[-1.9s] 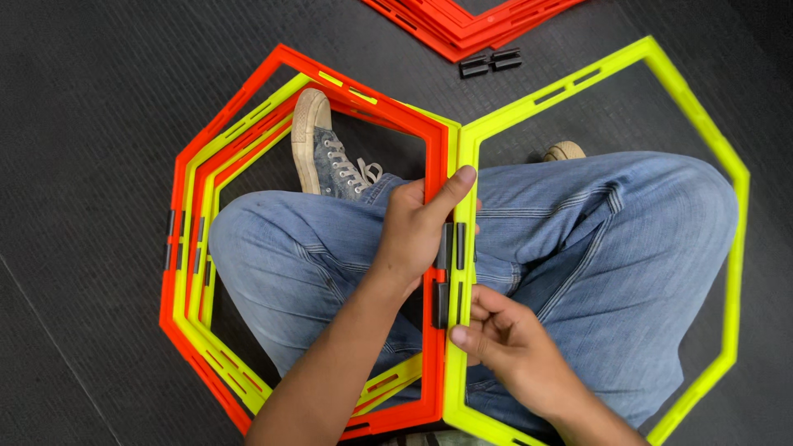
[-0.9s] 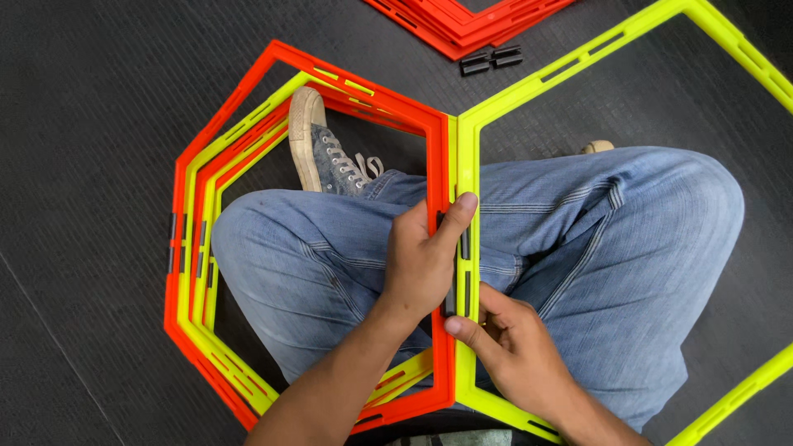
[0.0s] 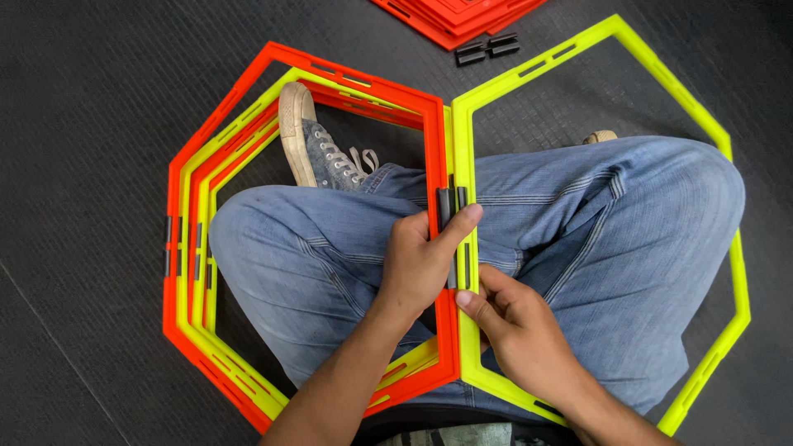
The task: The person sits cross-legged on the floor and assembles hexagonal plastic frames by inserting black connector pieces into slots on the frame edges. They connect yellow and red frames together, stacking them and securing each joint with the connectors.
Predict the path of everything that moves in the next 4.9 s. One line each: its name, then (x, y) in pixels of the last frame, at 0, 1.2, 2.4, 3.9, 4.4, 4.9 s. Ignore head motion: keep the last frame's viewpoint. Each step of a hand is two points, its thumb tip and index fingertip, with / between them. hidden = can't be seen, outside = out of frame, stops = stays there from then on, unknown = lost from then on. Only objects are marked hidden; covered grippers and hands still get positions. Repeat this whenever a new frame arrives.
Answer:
yellow hexagonal frame: (601, 242) (607, 224) (622, 273) (622, 291) (769, 274) (160, 223)
stack of linked red and yellow hexagonal frames: (310, 245) (312, 246) (296, 277) (295, 285) (292, 292) (287, 321)
left hand: (477, 211)/(463, 243) (478, 206)/(461, 244) (471, 214)/(483, 203) (487, 218)/(462, 210) (460, 204)/(418, 171) (442, 282)/(430, 238)
right hand: (457, 297)/(455, 303) (468, 298)/(458, 293) (454, 308)/(457, 280) (509, 395)/(486, 376) (548, 391)/(541, 370) (423, 432)/(401, 418)

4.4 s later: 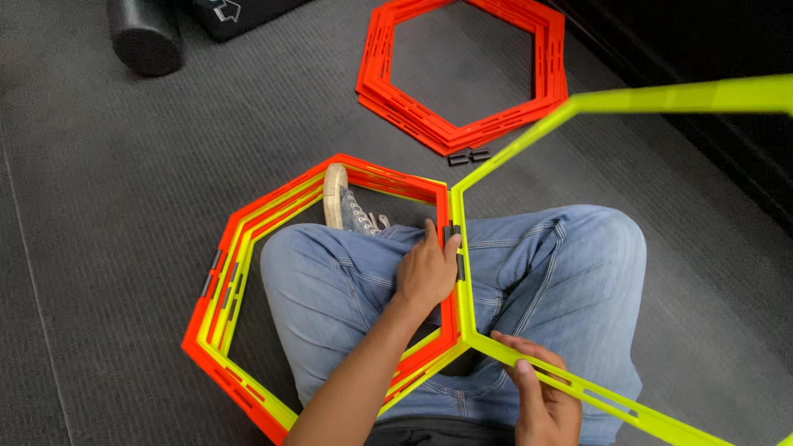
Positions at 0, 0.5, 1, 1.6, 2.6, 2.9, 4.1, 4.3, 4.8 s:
yellow hexagonal frame: (644, 266) (303, 188) (305, 297) (328, 286) (233, 287) (318, 280) (356, 255) (356, 270) (345, 252)
stack of linked red and yellow hexagonal frames: (325, 300) (321, 315) (324, 311) (333, 294) (248, 303) (325, 291) (356, 261) (361, 275) (351, 259)
left hand: (458, 237)/(428, 221) (444, 285)/(436, 261) (327, 421)/(330, 397) (209, 356)/(228, 343) (414, 352)/(396, 347) (453, 251)/(441, 256) (453, 380)/(441, 377) (445, 292)/(429, 288) (470, 217)/(445, 220)
right hand: (523, 363)/(517, 348) (431, 369)/(417, 353) (395, 367)/(384, 348) (399, 391)/(399, 365) (409, 212)/(431, 166) (446, 227)/(425, 223) (448, 250)/(450, 237) (458, 225)/(449, 220) (456, 174)/(460, 164)

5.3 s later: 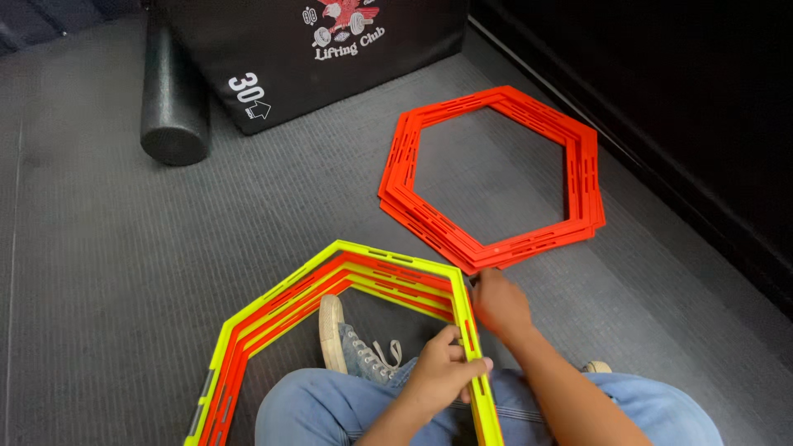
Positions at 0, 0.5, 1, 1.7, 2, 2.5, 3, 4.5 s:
stack of linked red and yellow hexagonal frames: (347, 403) (347, 419) (348, 410) (340, 406) stops
black connector clip: (477, 280) (492, 347) (483, 349) (480, 370) (478, 370) (482, 371) (480, 368) (472, 364)
left hand: (490, 361)/(475, 352) (459, 300)/(458, 315) (466, 274)/(485, 294) (456, 271)/(469, 321) (448, 270)/(461, 323) (464, 279)/(473, 324) (474, 287)/(489, 310) (456, 276)/(461, 311)
right hand: (484, 284)/(484, 282) (484, 315)/(474, 324) (473, 316)/(465, 329) (482, 332)/(476, 347) (477, 331)/(471, 352) (482, 333)/(479, 346) (484, 324)/(470, 347) (474, 333)/(458, 366)

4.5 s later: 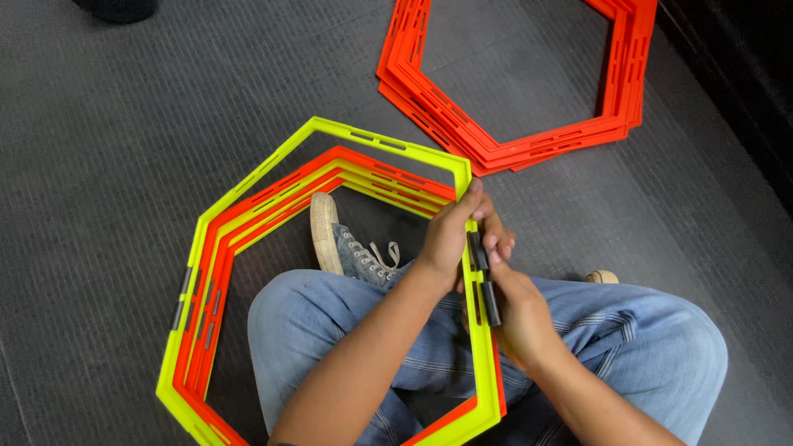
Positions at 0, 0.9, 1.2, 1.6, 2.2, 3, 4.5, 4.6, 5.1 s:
black connector clip: (484, 278) (479, 283) (477, 283) (483, 281) (479, 285) (487, 283) (510, 258) (510, 247) (483, 273)
left hand: (477, 178)/(479, 221) (468, 181)/(473, 225) (476, 188)/(473, 226) (485, 190)/(482, 226) (480, 188)/(477, 226) (473, 185)/(474, 217) (473, 187)/(482, 212) (471, 185)/(489, 207) (468, 182)/(481, 198)
right hand: (489, 244)/(467, 278) (492, 255)/(456, 294) (485, 259)/(456, 293) (483, 245)/(457, 286) (472, 247)/(455, 267) (494, 237)/(468, 265) (535, 257)/(493, 234) (526, 267)/(489, 231) (487, 292)/(477, 246)

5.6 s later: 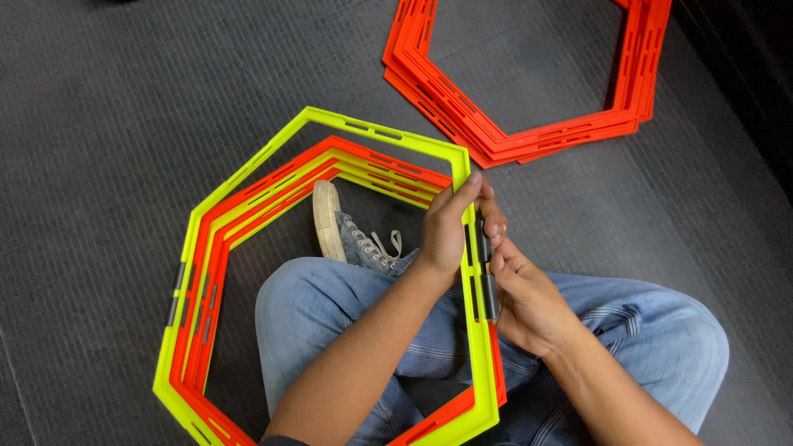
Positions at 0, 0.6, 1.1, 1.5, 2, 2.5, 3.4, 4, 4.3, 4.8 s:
left hand: (476, 173)/(490, 190) (468, 168)/(480, 202) (489, 171)/(484, 215) (507, 180)/(499, 228) (507, 180)/(501, 229) (493, 175)/(500, 207) (491, 173)/(506, 203) (495, 185)/(506, 204) (488, 173)/(505, 197) (491, 172)/(510, 179)
right hand: (494, 252)/(475, 235) (486, 249)/(466, 240) (507, 239)/(454, 291) (516, 218)/(468, 282) (509, 225)/(470, 284) (494, 240)/(468, 270) (479, 257)/(466, 255) (479, 248)/(476, 249) (502, 244)/(479, 232) (479, 261)/(480, 262)

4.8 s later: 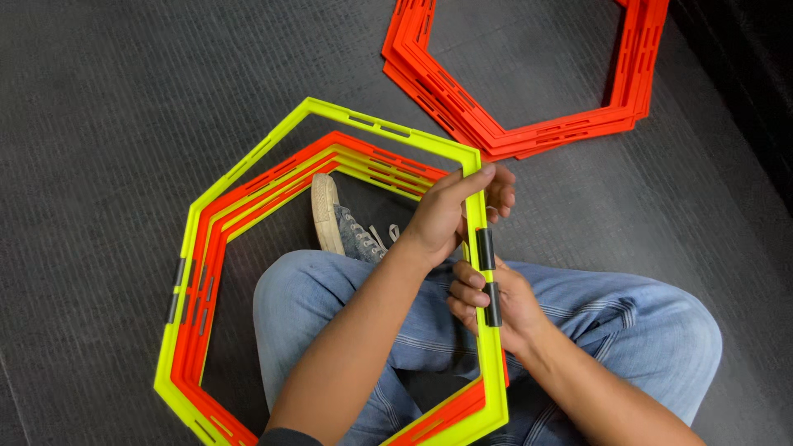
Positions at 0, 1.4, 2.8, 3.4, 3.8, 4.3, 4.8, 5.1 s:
left hand: (491, 166)/(510, 174) (496, 181)/(502, 187) (488, 166)/(496, 177) (493, 174)/(499, 183) (495, 180)/(499, 187) (492, 179)/(498, 185) (487, 169)/(492, 177) (478, 167)/(492, 181)
right hand: (478, 255)/(479, 256) (466, 264)/(485, 239) (484, 246)/(470, 244) (489, 243)/(471, 227) (469, 248)/(478, 234) (472, 246)/(469, 239) (488, 235)/(466, 224) (483, 242)/(460, 236)

